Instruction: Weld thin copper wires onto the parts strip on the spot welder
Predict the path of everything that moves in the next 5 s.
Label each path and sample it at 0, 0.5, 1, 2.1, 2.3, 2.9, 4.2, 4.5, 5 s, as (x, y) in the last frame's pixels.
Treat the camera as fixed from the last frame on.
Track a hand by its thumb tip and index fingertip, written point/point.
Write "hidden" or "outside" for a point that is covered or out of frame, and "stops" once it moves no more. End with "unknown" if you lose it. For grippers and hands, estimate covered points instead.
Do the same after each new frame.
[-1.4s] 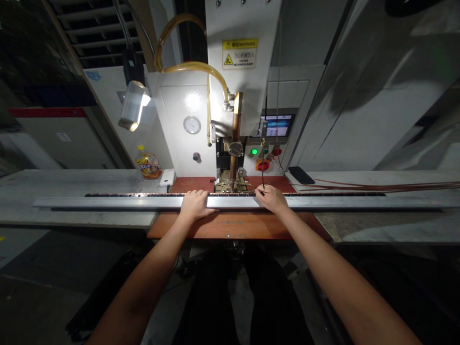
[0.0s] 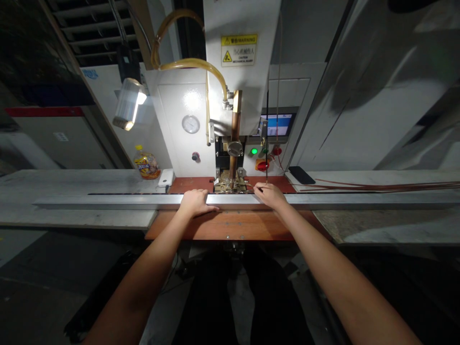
thin black corded wire guide: (267, 177) (267, 176) (268, 175) (267, 175) (267, 175) (281, 169) (272, 169) stops
left hand: (219, 209)/(206, 199) (219, 208)/(207, 199) (219, 207)/(206, 198) (208, 211)/(201, 190) (209, 209)/(199, 195) stops
right hand: (255, 188)/(254, 192) (255, 187)/(254, 191) (255, 186)/(254, 191) (254, 186)/(254, 190) (254, 186)/(253, 190) (251, 182)/(250, 187) (246, 186)/(245, 190) stops

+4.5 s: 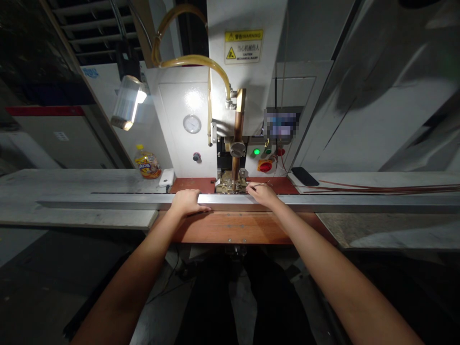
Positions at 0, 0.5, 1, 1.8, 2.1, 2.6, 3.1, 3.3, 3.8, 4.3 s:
thin black corded wire guide: (276, 171) (273, 171) (270, 172) (266, 176) (266, 177) (263, 180) (260, 184) stops

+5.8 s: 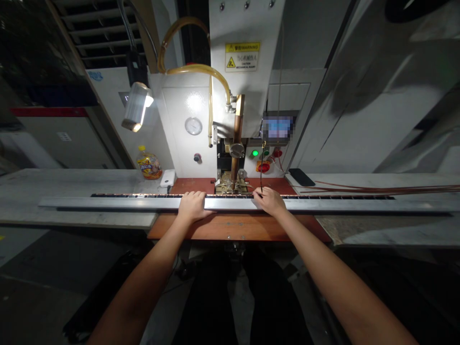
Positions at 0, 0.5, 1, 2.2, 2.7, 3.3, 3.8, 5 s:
thin black corded wire guide: (261, 185) (262, 185) (263, 186) (265, 184) (267, 181) (268, 178) stops

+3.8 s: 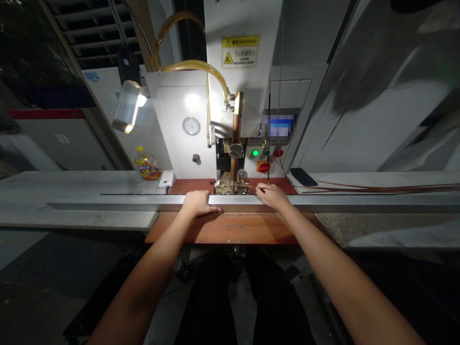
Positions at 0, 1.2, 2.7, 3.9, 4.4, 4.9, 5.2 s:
left hand: (221, 211)/(207, 200) (209, 214)/(202, 193) (210, 211)/(199, 199) stops
right hand: (258, 189)/(257, 193) (257, 189)/(257, 192) (247, 187)/(245, 191) stops

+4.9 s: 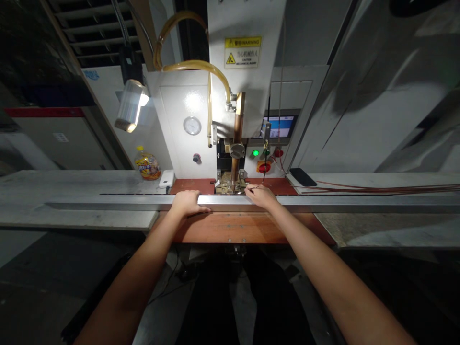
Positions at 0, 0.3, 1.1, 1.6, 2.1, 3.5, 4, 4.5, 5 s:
right hand: (246, 189)/(246, 193) (247, 190)/(246, 193) (247, 191)/(247, 195) (248, 192)/(248, 196) (249, 193)/(248, 197) (254, 194)/(254, 199) (255, 194)/(256, 199) stops

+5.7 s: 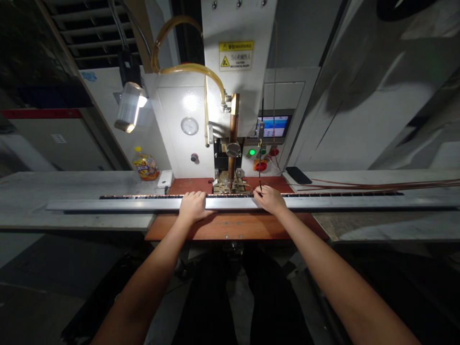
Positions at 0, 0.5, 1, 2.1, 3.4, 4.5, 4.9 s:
thin black corded wire guide: (260, 184) (260, 184) (262, 182) (264, 177) (268, 171) (263, 173) (262, 173)
left hand: (216, 212)/(207, 199) (217, 212)/(207, 199) (217, 211)/(206, 199) (219, 210)/(205, 199) (218, 209)/(205, 199) (205, 208)/(200, 186) (205, 210)/(198, 191)
right hand: (255, 192)/(256, 197) (256, 191)/(256, 197) (255, 190)/(255, 195) (253, 188)/(252, 192) (243, 186)/(243, 190) stops

